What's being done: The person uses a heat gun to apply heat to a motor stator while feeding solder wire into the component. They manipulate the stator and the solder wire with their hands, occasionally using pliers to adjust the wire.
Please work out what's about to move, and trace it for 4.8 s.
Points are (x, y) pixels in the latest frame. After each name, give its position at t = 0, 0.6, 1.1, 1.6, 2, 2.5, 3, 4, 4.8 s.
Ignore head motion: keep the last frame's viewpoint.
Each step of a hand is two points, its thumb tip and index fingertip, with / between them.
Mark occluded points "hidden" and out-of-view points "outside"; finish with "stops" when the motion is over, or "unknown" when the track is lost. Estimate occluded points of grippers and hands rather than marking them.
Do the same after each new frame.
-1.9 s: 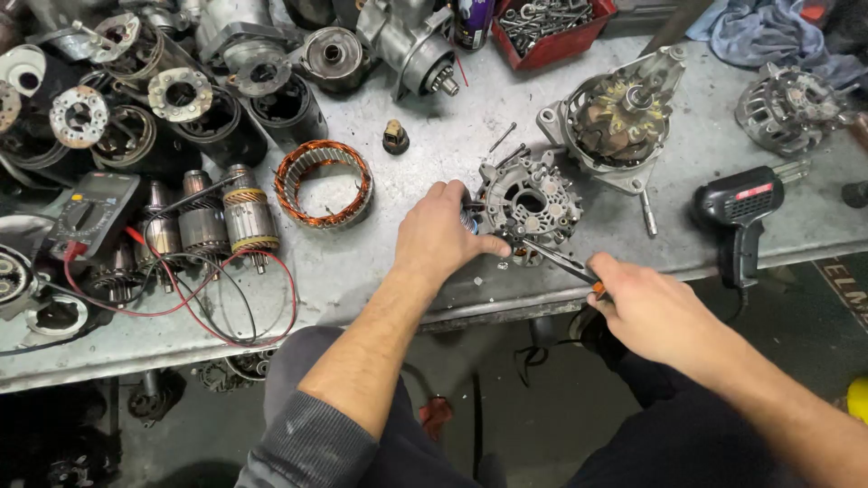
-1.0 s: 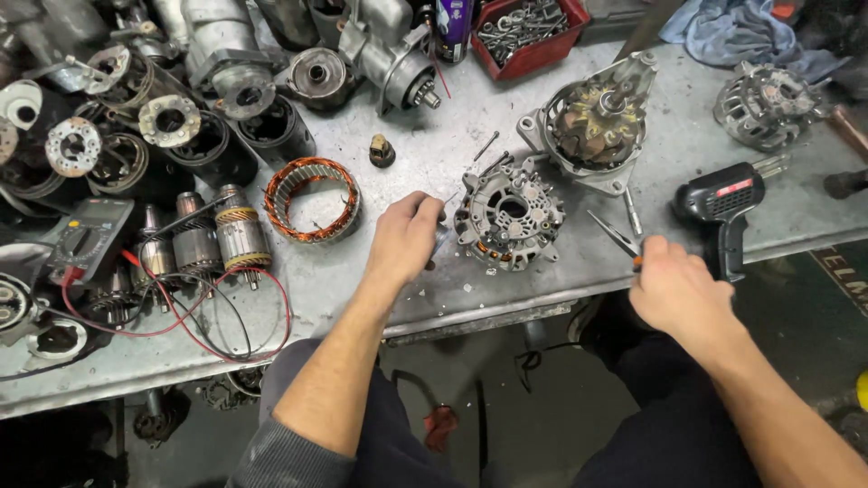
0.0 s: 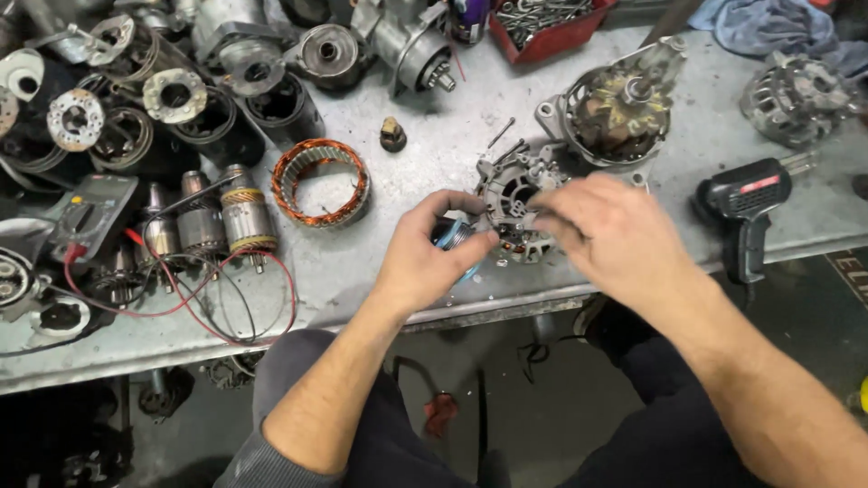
blue spool of solder wire: (458, 245) (459, 292) (453, 293) (472, 310) (495, 295) (487, 275) (444, 301) (446, 295) (449, 287)
black soldering gun: (745, 194) (745, 194) (743, 201) outside (867, 423) (767, 373) (722, 349) (692, 297) (692, 289)
left hand: (492, 241)/(480, 213) (493, 255)/(494, 261) (471, 245)/(475, 247) (486, 266)/(492, 267) (498, 250)/(504, 248) (487, 228)/(492, 229) (455, 255)/(461, 224) (451, 244)/(456, 221) (453, 237)/(456, 209)
right hand: (540, 227)/(540, 204) (626, 186)/(640, 151) (711, 248)/(792, 190) (800, 258)/outside (768, 462)/(751, 344) (692, 408)/(669, 352) (668, 394)/(646, 314) (658, 354)/(634, 292) (669, 338)/(635, 288)

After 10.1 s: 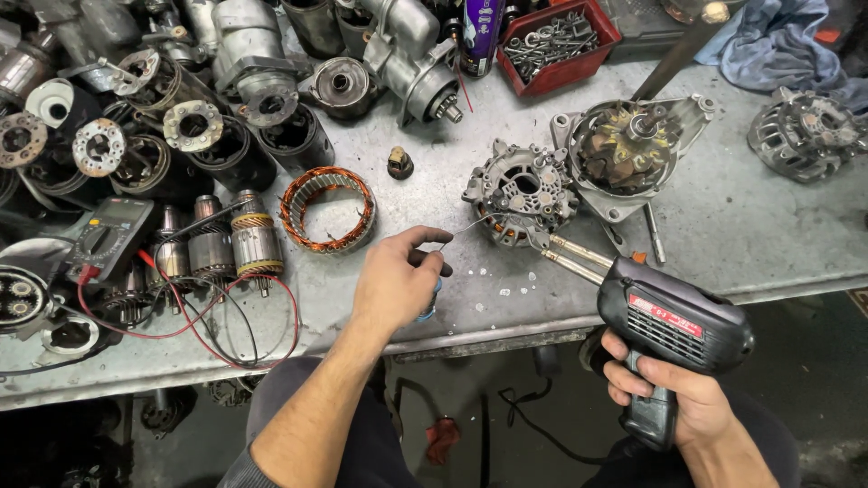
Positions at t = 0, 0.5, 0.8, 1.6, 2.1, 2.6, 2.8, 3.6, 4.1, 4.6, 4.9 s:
right hand: (647, 369)/(618, 320) (649, 368)/(622, 315) (648, 368)/(621, 317) (647, 367)/(620, 322) (653, 367)/(627, 317) (652, 367)/(625, 319) (652, 366)/(625, 322) (653, 367)/(627, 317) (652, 367)/(626, 316) (658, 367)/(628, 316) (658, 364)/(630, 307)

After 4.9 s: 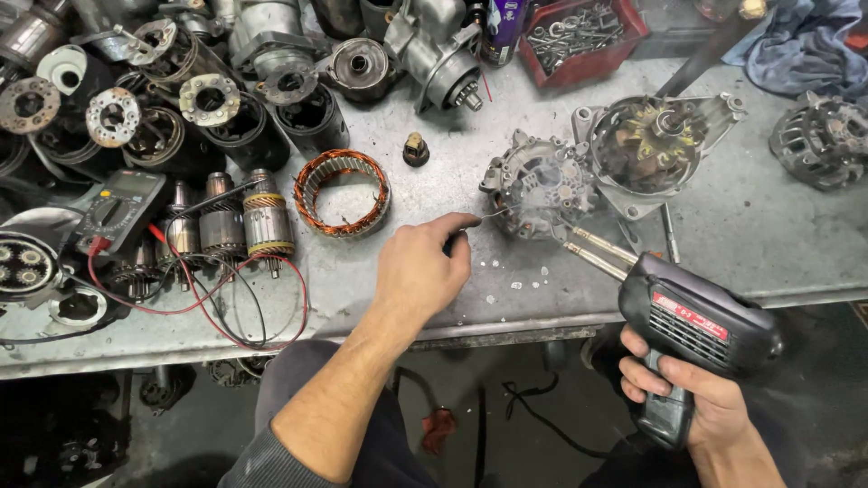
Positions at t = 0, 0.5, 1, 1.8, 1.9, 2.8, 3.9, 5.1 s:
left hand: (462, 240)/(474, 221) (461, 239)/(474, 220) (463, 242)/(476, 222) (464, 239)/(478, 217) (466, 240)/(478, 217) (466, 240)/(480, 217) (464, 236)/(479, 214) (439, 209)/(448, 211)
right hand: (670, 367)/(643, 308) (669, 370)/(642, 312) (667, 371)/(641, 302) (670, 374)/(644, 301) (667, 372)/(641, 311) (666, 373)/(638, 314) (670, 373)/(640, 314) (683, 376)/(643, 330)

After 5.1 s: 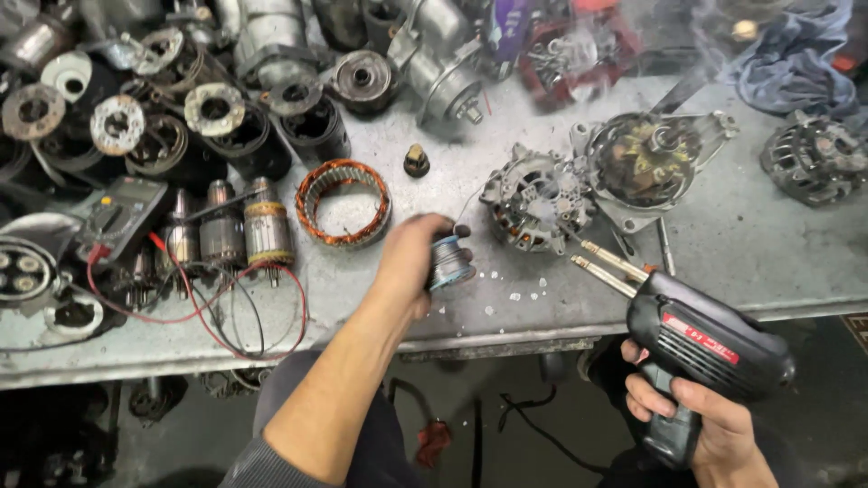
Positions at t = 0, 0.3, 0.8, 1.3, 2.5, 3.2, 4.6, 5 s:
blue spool of solder wire: (449, 262) (454, 265) (448, 250) (466, 256) stops
black soldering gun: (707, 339) (702, 346) (695, 350) (697, 345) (697, 346) (698, 344) (686, 347) (685, 347)
left hand: (447, 222)/(455, 223) (464, 238)/(463, 218) (476, 260)/(470, 233) (487, 268)/(487, 238) (489, 263)/(487, 237) stops
right hand: (685, 392)/(646, 345) (672, 397)/(638, 355) (662, 397)/(632, 359) (663, 395)/(633, 341) (663, 393)/(635, 330) (660, 394)/(633, 349) (645, 395)/(630, 337) (642, 396)/(627, 346)

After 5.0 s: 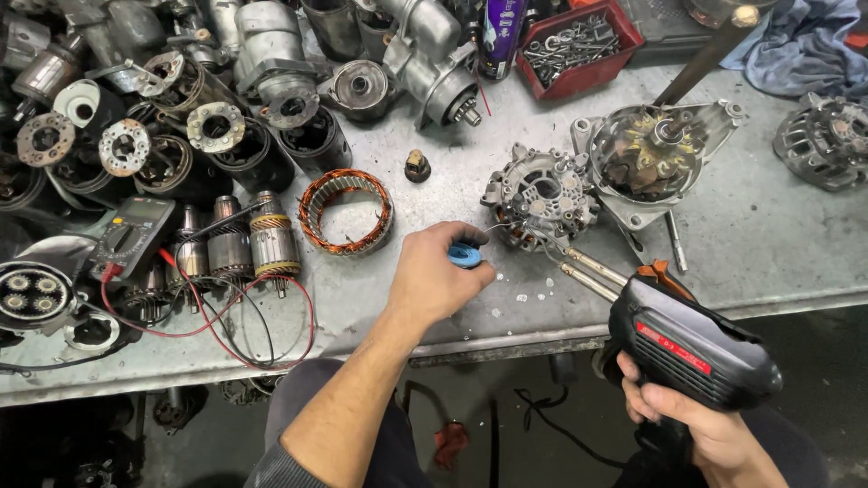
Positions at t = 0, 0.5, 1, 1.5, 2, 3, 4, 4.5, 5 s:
blue spool of solder wire: (464, 255) (465, 254) (465, 255) (464, 255) (464, 256) (461, 256) (424, 267) (409, 272) (409, 272)
black soldering gun: (692, 344) (693, 344) (693, 346) (689, 346) (684, 353) (689, 351) (761, 365) (781, 367) (766, 376)
left hand: (485, 266)/(482, 240) (486, 266)/(483, 240) (486, 266)/(483, 240) (484, 266)/(481, 241) (484, 267)/(481, 241) (482, 265)/(479, 239) (462, 270)/(425, 226) (581, 249)/(473, 188) (575, 266)/(479, 193)
right hand: (649, 396)/(633, 345) (649, 392)/(634, 341) (647, 394)/(632, 351) (645, 396)/(632, 338) (632, 402)/(622, 361) (634, 405)/(620, 351) (700, 409)/(682, 350) (718, 415)/(707, 337) (687, 370)/(664, 331)

